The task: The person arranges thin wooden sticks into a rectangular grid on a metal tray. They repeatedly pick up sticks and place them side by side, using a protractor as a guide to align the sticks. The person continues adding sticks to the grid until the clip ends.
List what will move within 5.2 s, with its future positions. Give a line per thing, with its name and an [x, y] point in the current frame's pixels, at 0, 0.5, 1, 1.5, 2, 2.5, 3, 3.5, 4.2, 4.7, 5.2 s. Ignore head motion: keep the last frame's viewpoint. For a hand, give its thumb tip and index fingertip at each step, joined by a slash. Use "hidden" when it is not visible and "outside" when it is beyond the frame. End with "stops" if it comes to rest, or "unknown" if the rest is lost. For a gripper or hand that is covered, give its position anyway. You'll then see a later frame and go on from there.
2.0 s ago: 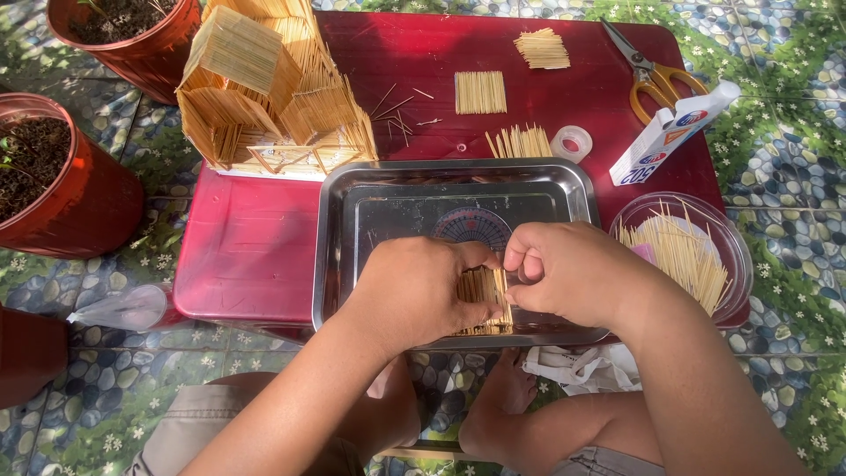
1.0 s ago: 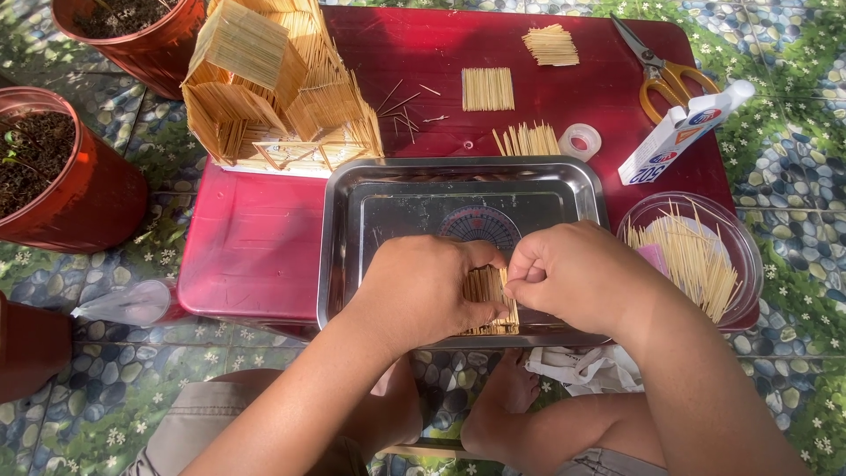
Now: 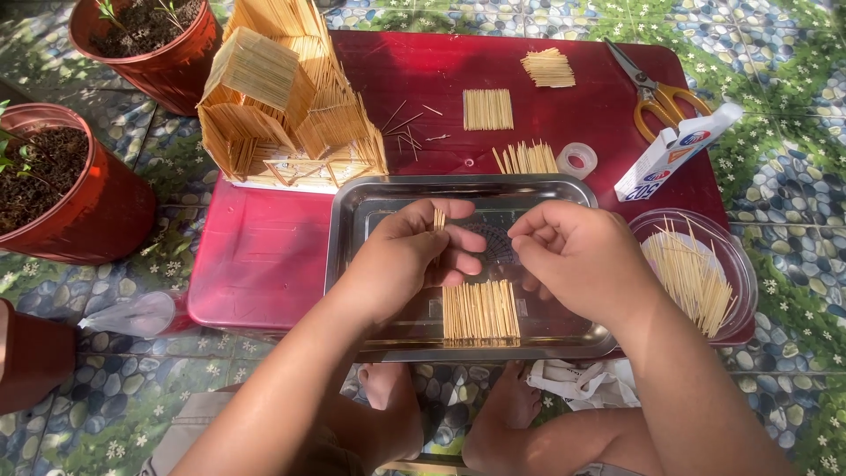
clear plastic protractor: [486, 241] [486, 241] [486, 241] [478, 250] [473, 254] [462, 259] [464, 256] [470, 255] [476, 258] stops
small bunch of toothpicks: [439, 222] [460, 239] hidden hidden hidden hidden hidden hidden hidden hidden hidden
left hand: [442, 238]/[469, 215] [471, 250]/[471, 207] [414, 237]/[446, 228] [425, 254]/[435, 241] [424, 261]/[431, 248] [426, 265]/[434, 252] [426, 263]/[432, 250] [427, 263]/[434, 252] [424, 263]/[431, 252] [424, 262]/[432, 251] [429, 257]/[434, 241]
right hand: [523, 249]/[511, 247] [490, 244]/[481, 236] [525, 238]/[511, 219] [519, 257]/[508, 238] [514, 262]/[503, 244] [502, 263]/[462, 261] [509, 264]/[470, 268] [520, 260]/[487, 270] [541, 251]/[511, 265] [548, 241]/[514, 258] [549, 244]/[513, 251]

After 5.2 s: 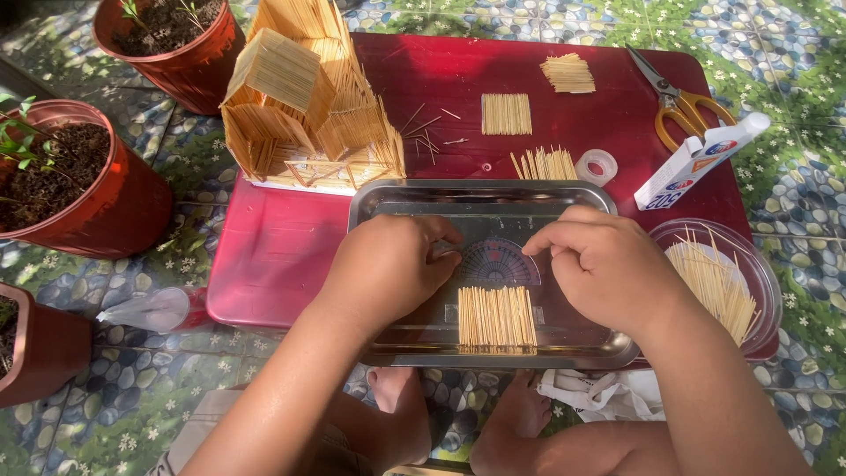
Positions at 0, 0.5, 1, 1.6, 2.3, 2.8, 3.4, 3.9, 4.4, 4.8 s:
clear plastic protractor: [497, 264] [498, 263] [493, 250] [489, 246] [238, 153] [277, 171] [274, 169] stops
left hand: [446, 259]/[451, 244] [296, 142]/[309, 132] [490, 280]/[476, 218] [466, 272]/[447, 234] [239, 175]/[230, 168] [264, 187]/[256, 187] stops
right hand: [569, 250]/[531, 255] [539, 246]/[533, 238] [517, 250]/[519, 225] [521, 249]/[523, 221] stops

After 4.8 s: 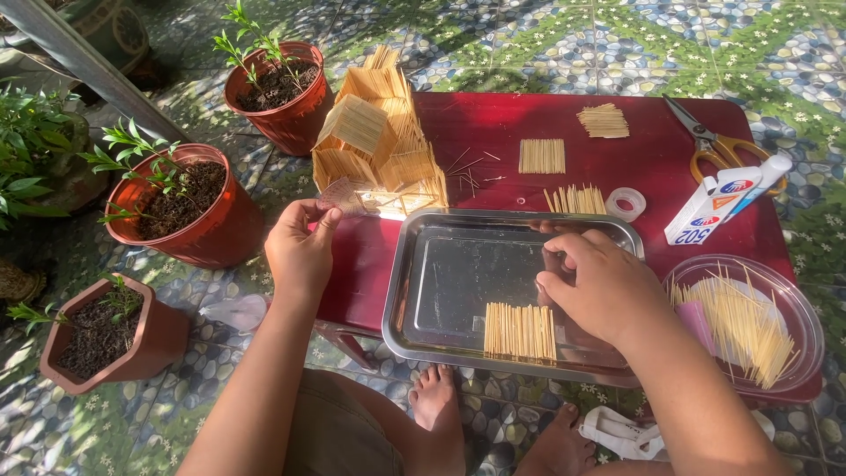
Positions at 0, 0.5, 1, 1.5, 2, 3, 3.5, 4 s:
clear plastic protractor: [344, 197] [342, 197] [338, 208] [366, 210] stops
left hand: [335, 210]/[329, 209] [336, 209]/[329, 207] [344, 216]/[339, 221] [375, 217]/[367, 223] stops

